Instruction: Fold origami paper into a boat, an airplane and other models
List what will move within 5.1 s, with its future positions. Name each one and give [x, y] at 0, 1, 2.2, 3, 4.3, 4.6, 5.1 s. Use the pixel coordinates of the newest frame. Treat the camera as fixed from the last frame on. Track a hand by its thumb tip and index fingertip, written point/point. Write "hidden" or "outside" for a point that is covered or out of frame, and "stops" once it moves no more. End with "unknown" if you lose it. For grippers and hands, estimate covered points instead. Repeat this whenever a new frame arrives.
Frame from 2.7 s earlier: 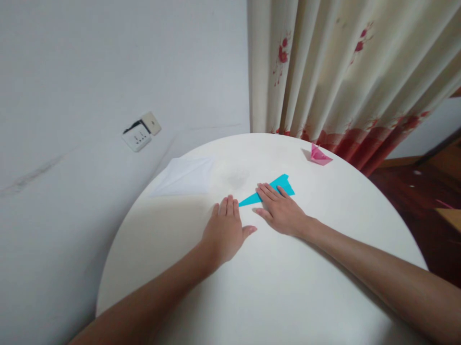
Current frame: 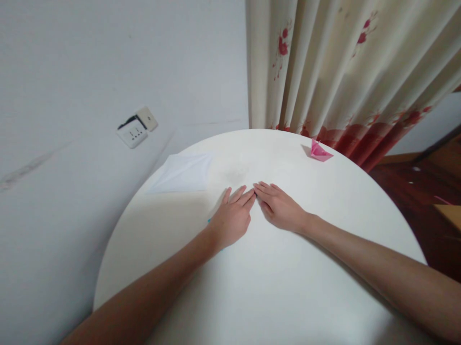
blue origami paper airplane: [236, 205] [224, 201] [229, 198] [230, 196] [231, 194] [230, 195] [229, 201]
left hand: [246, 211]/[258, 197] [244, 203]/[250, 198] [255, 211]/[254, 190] [256, 212]/[255, 190] [255, 211]/[259, 191] [255, 209]/[258, 191] [249, 201]/[255, 197]
right hand: [263, 202]/[252, 189] [256, 210]/[261, 189] unknown

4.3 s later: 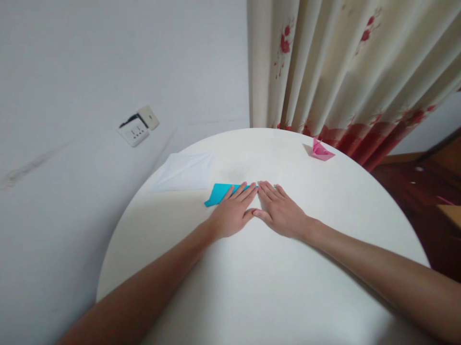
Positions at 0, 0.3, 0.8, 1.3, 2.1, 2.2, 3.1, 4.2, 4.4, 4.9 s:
blue origami paper airplane: [231, 193] [231, 193] [230, 200] [229, 201] [228, 201] [229, 199] [226, 203] [226, 202] [227, 204] [231, 201]
left hand: [255, 210]/[259, 190] [256, 208]/[259, 190] [250, 200]/[255, 196] [250, 200]/[255, 199] [244, 198]/[252, 192] [244, 198]/[252, 195] [260, 209]/[263, 194] [260, 211]/[263, 194] [257, 211]/[259, 189] [255, 209]/[246, 188]
right hand: [253, 213]/[257, 188] [253, 212]/[257, 188] [250, 216]/[255, 193] [260, 204]/[255, 200] [266, 194]/[265, 200] [266, 194]/[264, 199] [264, 192]/[264, 194] [264, 200]/[257, 183] [252, 211]/[255, 188] [249, 215]/[256, 190]

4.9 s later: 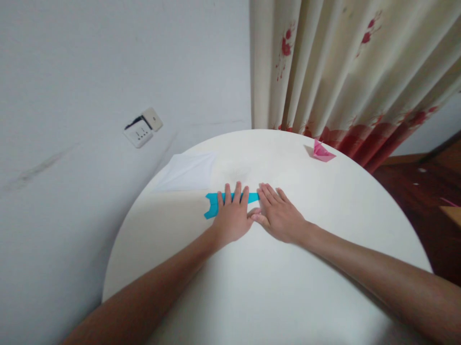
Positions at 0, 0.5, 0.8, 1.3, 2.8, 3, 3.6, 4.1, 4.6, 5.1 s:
blue origami paper airplane: [233, 201] [237, 198] [236, 198] [238, 198] stops
left hand: [257, 209]/[248, 189] [258, 211]/[260, 191] [258, 211]/[261, 190] [259, 210]/[260, 189] [261, 210]/[260, 190] [261, 211]/[259, 189] [253, 207]/[232, 188] [261, 210]/[258, 190] stops
right hand: [251, 215]/[258, 190] [253, 210]/[258, 186] [254, 210]/[258, 187] [256, 207]/[260, 186] [264, 199]/[271, 177] [257, 209]/[262, 186] [256, 210]/[262, 186] [257, 209]/[263, 186] [268, 201]/[287, 181] [260, 208]/[263, 187]

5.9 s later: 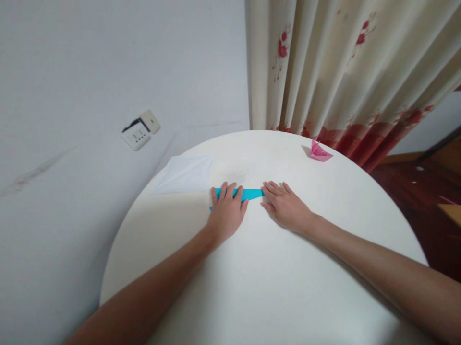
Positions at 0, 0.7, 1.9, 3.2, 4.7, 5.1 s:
left hand: [246, 200]/[244, 188] [251, 204]/[251, 203] [246, 195]/[249, 193] [264, 216]/[260, 192] stops
right hand: [263, 203]/[260, 189] [262, 203]/[256, 204] [270, 195]/[274, 201] [258, 208]/[258, 188] [260, 208]/[260, 188] [260, 208]/[266, 187]

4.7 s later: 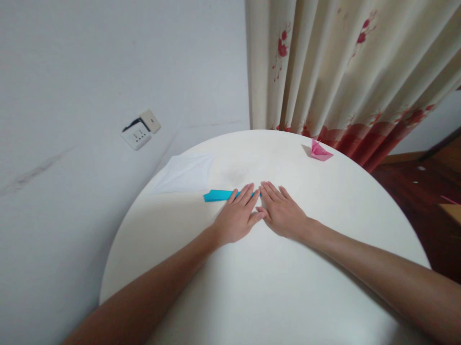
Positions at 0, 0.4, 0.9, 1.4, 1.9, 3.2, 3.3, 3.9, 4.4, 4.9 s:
right hand: [260, 208]/[260, 188] [260, 207]/[265, 187] [262, 203]/[273, 181] [258, 213]/[259, 191] [258, 213]/[259, 191] [255, 212]/[258, 191] [254, 215]/[257, 190] [257, 211]/[271, 187] [252, 213]/[259, 188] unknown

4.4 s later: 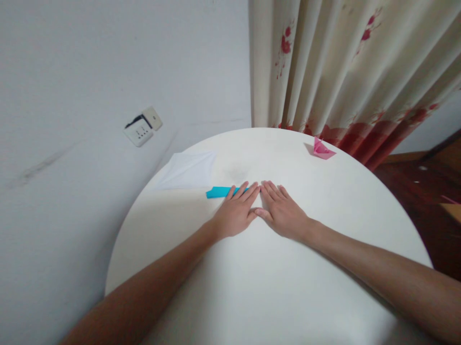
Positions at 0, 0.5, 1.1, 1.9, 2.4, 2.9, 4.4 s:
blue origami paper airplane: [233, 192] [233, 192] [234, 192] [233, 192] [235, 191] [238, 188] [249, 176]
left hand: [260, 209]/[260, 189] [259, 210]/[260, 189] [255, 208]/[235, 186] [258, 210]/[259, 189] [248, 201]/[233, 183] [255, 198]/[260, 186] [259, 205]/[270, 203]

